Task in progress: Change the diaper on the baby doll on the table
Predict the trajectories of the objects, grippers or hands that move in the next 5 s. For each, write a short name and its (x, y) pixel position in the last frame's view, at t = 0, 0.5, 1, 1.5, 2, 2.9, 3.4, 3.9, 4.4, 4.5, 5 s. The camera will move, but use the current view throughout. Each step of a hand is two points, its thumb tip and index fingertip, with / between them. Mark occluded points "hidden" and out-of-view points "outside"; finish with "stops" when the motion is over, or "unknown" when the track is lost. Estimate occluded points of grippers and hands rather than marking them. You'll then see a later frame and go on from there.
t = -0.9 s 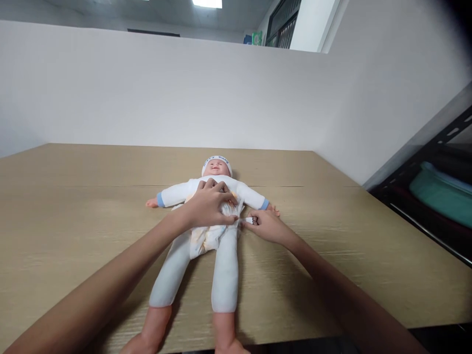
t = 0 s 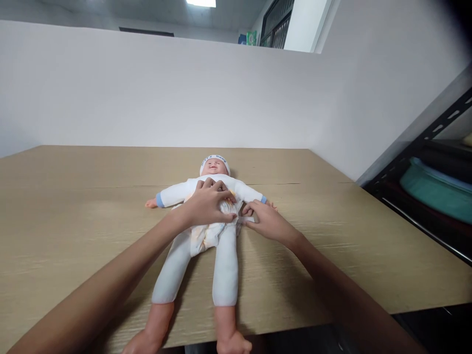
left hand: (235, 217)/(234, 202) (238, 220)/(236, 203) (236, 207)/(234, 188) (231, 207)/(232, 200) (231, 207)/(230, 196) (231, 209)/(233, 194) (230, 209)/(233, 194) (229, 208)/(235, 194) (216, 196)/(222, 183) (196, 198)/(203, 189) (169, 236)/(155, 237)
right hand: (242, 221)/(244, 217) (239, 203)/(248, 213) (235, 200)/(237, 209) (237, 198)/(239, 207) (231, 198)/(234, 206) (233, 198)/(234, 205) (229, 198)/(234, 207) (230, 201)/(237, 208) (232, 199)/(240, 208) (229, 197)/(239, 208) (234, 200)/(240, 211)

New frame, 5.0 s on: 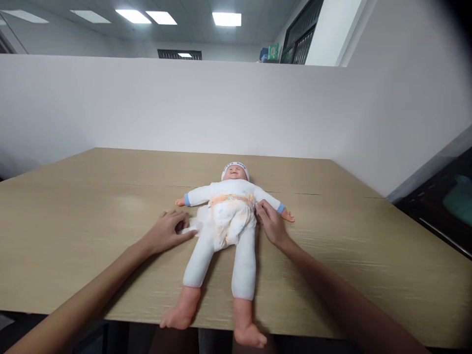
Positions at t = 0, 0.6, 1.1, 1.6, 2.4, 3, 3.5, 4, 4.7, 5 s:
left hand: (196, 231)/(184, 230) (191, 213)/(184, 226) (190, 210)/(183, 222) (195, 206)/(191, 218) (196, 203)/(195, 215) (207, 197)/(203, 207) (209, 197)/(207, 208) (217, 195)/(209, 208) (213, 198)/(208, 207) (217, 196)/(213, 205)
right hand: (256, 204)/(260, 215) (203, 217)/(208, 222) (194, 209)/(206, 214) (192, 214)/(211, 216) (212, 200)/(209, 205) (225, 205)/(214, 200) (225, 205)/(214, 200) stops

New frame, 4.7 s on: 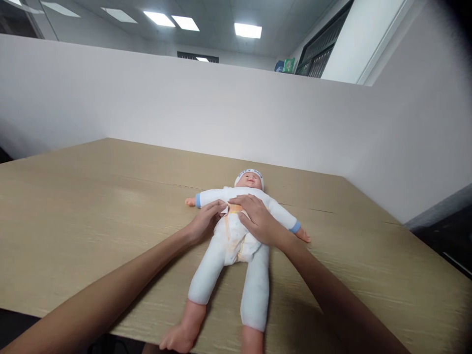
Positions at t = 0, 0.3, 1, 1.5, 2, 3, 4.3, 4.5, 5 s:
left hand: (228, 205)/(220, 214) (232, 203)/(226, 212) (236, 205)/(228, 213) (239, 210)/(227, 211) (227, 282)/(225, 286) (235, 259)/(227, 262) (238, 262)/(231, 252) (238, 245)/(236, 243) (232, 228)/(232, 239)
right hand: (240, 213)/(229, 204) (239, 213)/(229, 203) (239, 213)/(228, 202) (241, 212)/(229, 199) (244, 322)/(234, 319) (245, 269)/(247, 260) (247, 261)/(254, 259) (251, 243)/(247, 242) (255, 236)/(249, 241)

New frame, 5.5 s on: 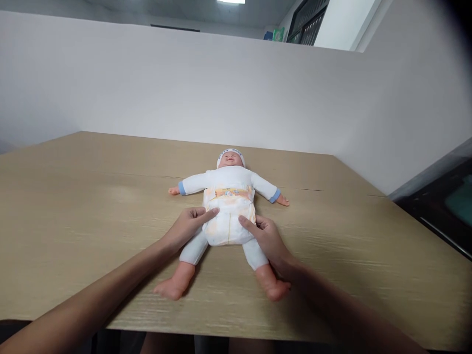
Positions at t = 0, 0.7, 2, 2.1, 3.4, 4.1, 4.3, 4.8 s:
left hand: (219, 211)/(219, 223) (218, 253)/(225, 223) (214, 246)/(216, 239) (212, 246)/(217, 238) (210, 239)/(222, 223) (207, 225)/(220, 219) (206, 220)/(219, 217) (204, 217)/(216, 214)
right hand: (240, 217)/(236, 222) (232, 251)/(237, 235) (237, 246)/(237, 232) (237, 247)/(238, 234) (240, 246)/(240, 234) (244, 246)/(239, 232) (246, 239)/(239, 231) (244, 221)/(243, 229)

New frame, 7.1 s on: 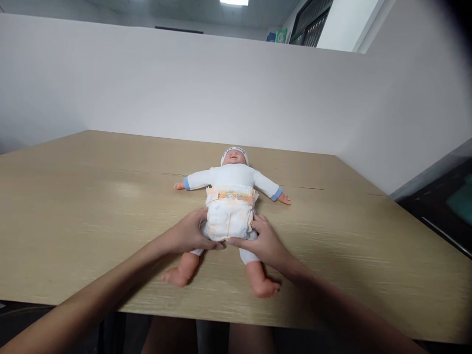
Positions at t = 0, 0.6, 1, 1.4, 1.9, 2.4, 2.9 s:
left hand: (223, 246)/(226, 222) (218, 241)/(225, 226) (208, 233)/(210, 215) (207, 196)/(204, 201) (223, 195)/(210, 198) (217, 188)/(210, 193) (201, 187)/(194, 176)
right hand: (229, 241)/(233, 228) (235, 241)/(234, 225) (247, 235)/(245, 217) (262, 201)/(263, 210) (252, 197)/(255, 204) (257, 192)/(255, 193) (270, 193)/(271, 185)

